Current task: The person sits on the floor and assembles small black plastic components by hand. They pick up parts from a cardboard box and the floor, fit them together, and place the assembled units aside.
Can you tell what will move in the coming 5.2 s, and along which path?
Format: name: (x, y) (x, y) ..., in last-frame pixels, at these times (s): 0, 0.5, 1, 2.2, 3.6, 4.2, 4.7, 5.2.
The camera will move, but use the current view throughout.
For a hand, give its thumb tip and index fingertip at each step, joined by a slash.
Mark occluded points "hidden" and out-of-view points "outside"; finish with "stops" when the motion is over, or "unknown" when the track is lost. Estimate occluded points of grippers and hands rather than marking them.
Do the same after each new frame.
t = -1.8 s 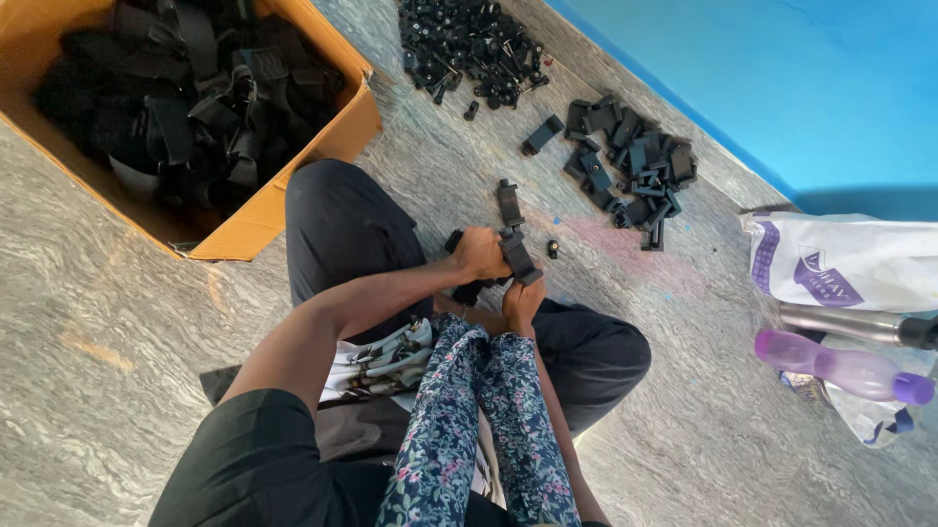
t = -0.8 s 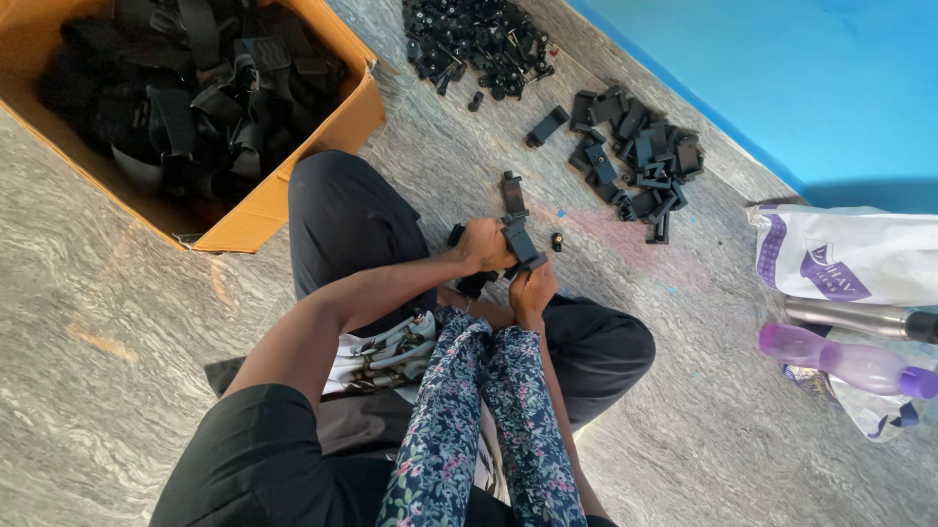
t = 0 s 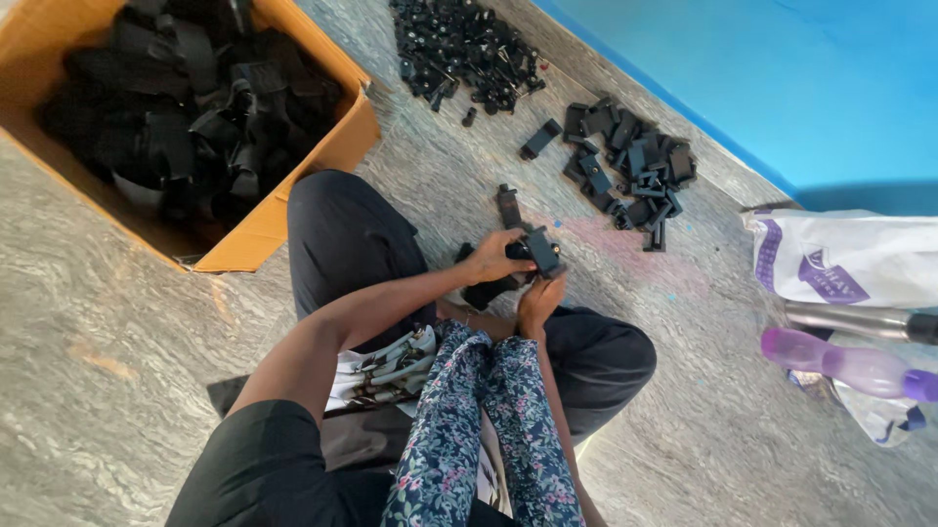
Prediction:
left hand: (533, 265)/(531, 241) (521, 259)/(529, 252) (521, 252)/(540, 242) (521, 250)/(536, 238) (483, 160)/(496, 188) (437, 143)/(471, 170) (443, 151)/(473, 175) (474, 185)/(472, 193)
right hand: (546, 269)/(544, 262) (542, 269)/(543, 258) (542, 263)/(547, 255) (545, 261)/(546, 253) (565, 264)/(557, 259) (562, 265)/(556, 260) (561, 261)/(555, 256) (564, 246)/(551, 248)

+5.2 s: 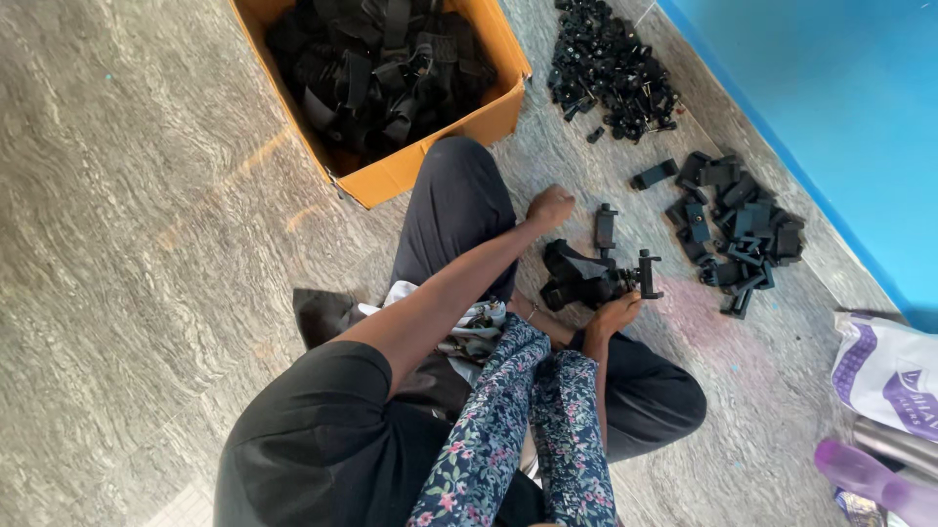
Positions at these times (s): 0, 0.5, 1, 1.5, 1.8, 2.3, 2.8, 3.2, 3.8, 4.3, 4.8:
black phone clamp with strap mount: (607, 278) (601, 274) (601, 277) (601, 275) (601, 275) (602, 276) (602, 274) (601, 273) (597, 272) (615, 201) (542, 158)
left hand: (578, 198)/(572, 205) (571, 279)/(574, 272) (570, 277)/(573, 271) (570, 277)/(572, 270) (572, 276)/(574, 270) (571, 276)/(574, 269) (571, 274)/(577, 266) (606, 265)/(595, 258) (599, 272)/(603, 262) (611, 199)/(610, 186) (552, 169)/(533, 156)
right hand: (646, 286)/(631, 284) (625, 271)/(621, 276) (627, 272)/(622, 276) (627, 271)/(622, 276) (627, 271)/(622, 276) (628, 270)/(622, 277) (628, 270)/(621, 275) (623, 273)/(620, 266) (603, 275)/(607, 274) (633, 301)/(628, 297) (642, 316)/(638, 313)

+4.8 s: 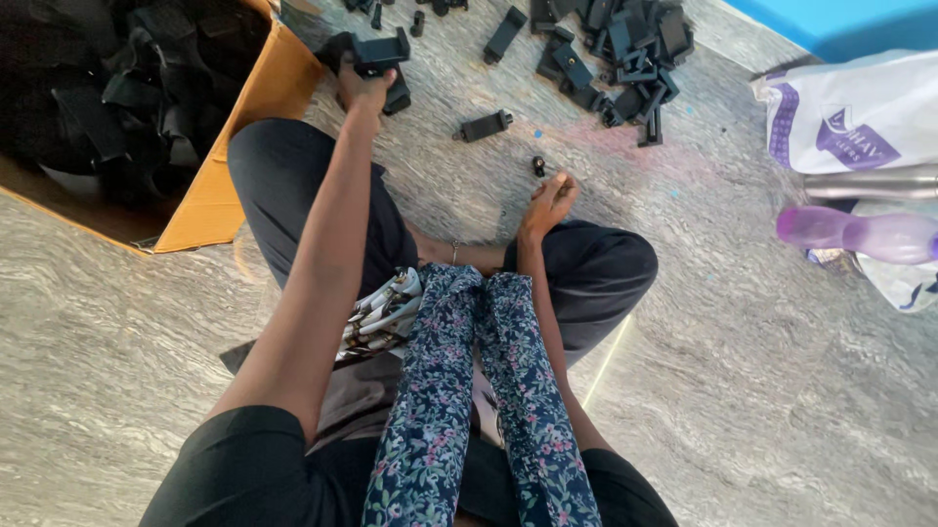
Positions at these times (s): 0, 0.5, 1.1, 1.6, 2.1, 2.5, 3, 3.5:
black phone clamp with strap mount: (375, 64) (362, 44) stops
left hand: (393, 70)/(366, 67) (354, 61)/(328, 46) (479, 114)/(467, 96) (474, 89)/(454, 70) (455, 70)/(432, 56) (452, 53)/(426, 44) (453, 59)/(434, 41) (457, 68)/(443, 50)
right hand: (560, 173)/(556, 171) (562, 173)/(560, 170) (592, 109)/(599, 96) (514, 60)/(521, 35) outside outside (155, 82)/(111, 62) (195, 86)/(153, 50)

